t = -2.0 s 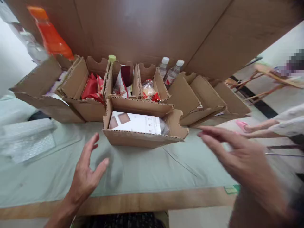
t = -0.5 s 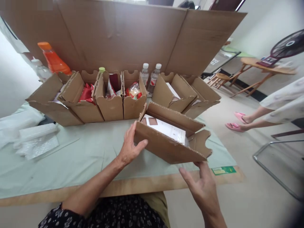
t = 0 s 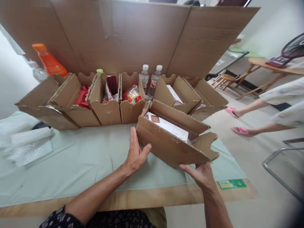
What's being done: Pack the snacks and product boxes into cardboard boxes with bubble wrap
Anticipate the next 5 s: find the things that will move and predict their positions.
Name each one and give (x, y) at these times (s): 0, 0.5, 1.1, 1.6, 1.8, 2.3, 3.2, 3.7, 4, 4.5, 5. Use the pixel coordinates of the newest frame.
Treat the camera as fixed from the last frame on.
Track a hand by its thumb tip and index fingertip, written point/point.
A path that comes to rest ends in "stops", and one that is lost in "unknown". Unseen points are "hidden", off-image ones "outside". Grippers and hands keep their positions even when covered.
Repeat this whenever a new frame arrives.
cardboard box holding a white carton: (173, 136) (173, 128) (166, 121) (161, 110) (158, 105) (151, 97) stops
cardboard box holding a rice cracker pack: (132, 98) (132, 98) (132, 98) (132, 98) (132, 98) (132, 98) (131, 97) (162, 153) (160, 147) (133, 125) (125, 126)
long bubble wrap sheet: (31, 146) (31, 146) (31, 146) (31, 146) (31, 146) (31, 146) (31, 146) (31, 146) (31, 146) (31, 146) (38, 140)

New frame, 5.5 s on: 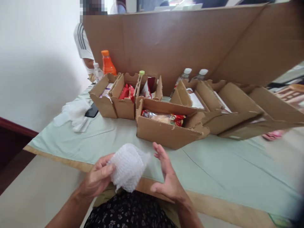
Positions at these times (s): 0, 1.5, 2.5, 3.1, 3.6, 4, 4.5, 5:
long bubble wrap sheet: (129, 166) (160, 166) (161, 167) (161, 164) (142, 178) (129, 159) (127, 142) (124, 149)
left hand: (115, 164)/(124, 163) (129, 149)/(129, 151) (143, 164)/(145, 152) (128, 149)/(128, 141) (117, 141)/(122, 137) (126, 155)/(129, 143) (121, 157)/(121, 143) (121, 170)/(123, 160)
right hand: (150, 189)/(154, 149) (186, 167)/(185, 170) (205, 179)/(207, 169) (207, 173)/(210, 165) (168, 191)/(166, 181) (140, 188)/(137, 174) (140, 159)/(140, 145) (134, 166)/(128, 164)

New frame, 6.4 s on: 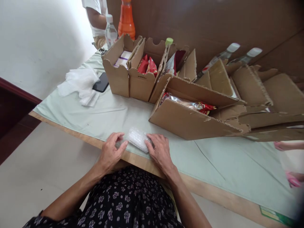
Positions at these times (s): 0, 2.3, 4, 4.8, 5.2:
cardboard box holding a rice cracker pack: (192, 111) (192, 111) (213, 136) (226, 106) (227, 82)
long bubble wrap sheet: (138, 140) (213, 121) hidden hidden hidden
left hand: (128, 143)/(126, 138) (166, 119)/(161, 86) (177, 147)/(166, 125) (187, 135)/(183, 115) (176, 122)/(171, 110)
right hand: (146, 141)/(144, 137) (275, 126)/(266, 114) (220, 156)/(212, 150) (201, 137)/(203, 137) (195, 133)/(194, 124)

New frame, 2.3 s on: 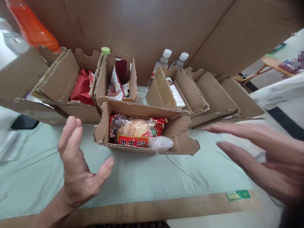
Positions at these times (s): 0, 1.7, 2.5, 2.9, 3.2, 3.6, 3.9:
cardboard box holding a rice cracker pack: (145, 130) (162, 163) (163, 128) (153, 98) stops
cardboard box holding a maroon and white snack bag: (117, 81) (117, 81) (117, 81) (117, 81) (117, 81) (117, 81) (110, 120)
left hand: (110, 156)/(74, 127) (138, 179)/(120, 154) (147, 154)/(139, 131) (136, 139)/(129, 126) (139, 138)/(132, 122) (124, 175)/(126, 158) (100, 180)/(100, 165)
right hand: (208, 143)/(199, 129) (180, 170)/(174, 158) (161, 150)/(164, 147) (155, 147)/(152, 137) (151, 142)/(149, 130) (121, 115)/(119, 95) (128, 142)/(122, 139)

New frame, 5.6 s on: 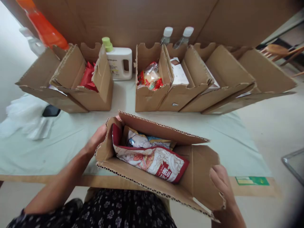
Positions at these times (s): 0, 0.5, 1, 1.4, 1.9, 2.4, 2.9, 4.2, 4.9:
cardboard box holding a maroon and white snack bag: hidden (160, 131) (169, 122) (170, 122) (163, 120) stops
bubble wrap sheet: (40, 129) (40, 129) (40, 129) (39, 131) (72, 143) (136, 162) (137, 163) (134, 161) (111, 155)

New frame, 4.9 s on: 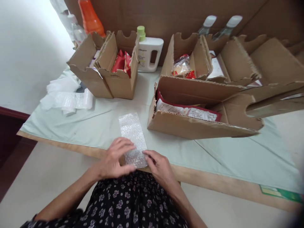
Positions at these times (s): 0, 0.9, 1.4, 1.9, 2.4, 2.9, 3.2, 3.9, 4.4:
cardboard box holding a maroon and white snack bag: (199, 111) (199, 111) (199, 111) (199, 111) (199, 111) (199, 111) (199, 111) (160, 114) (135, 120)
bubble wrap sheet: (133, 139) (130, 140) (129, 137) (135, 155) (197, 93) (177, 103) (177, 102) (147, 101) (124, 114)
left hand: (134, 159)/(137, 143) (125, 153)/(129, 147) (121, 144)/(120, 135) (135, 158)/(136, 155) (144, 136)/(148, 132) (145, 137)/(149, 133) (147, 131)/(142, 113) (137, 139)/(127, 117) (127, 154)/(114, 135)
right hand: (147, 155)/(140, 152) (138, 149)/(132, 147) (137, 146)/(133, 142) (142, 163)/(144, 147) (214, 93)/(212, 97) (202, 101)/(191, 104) unknown

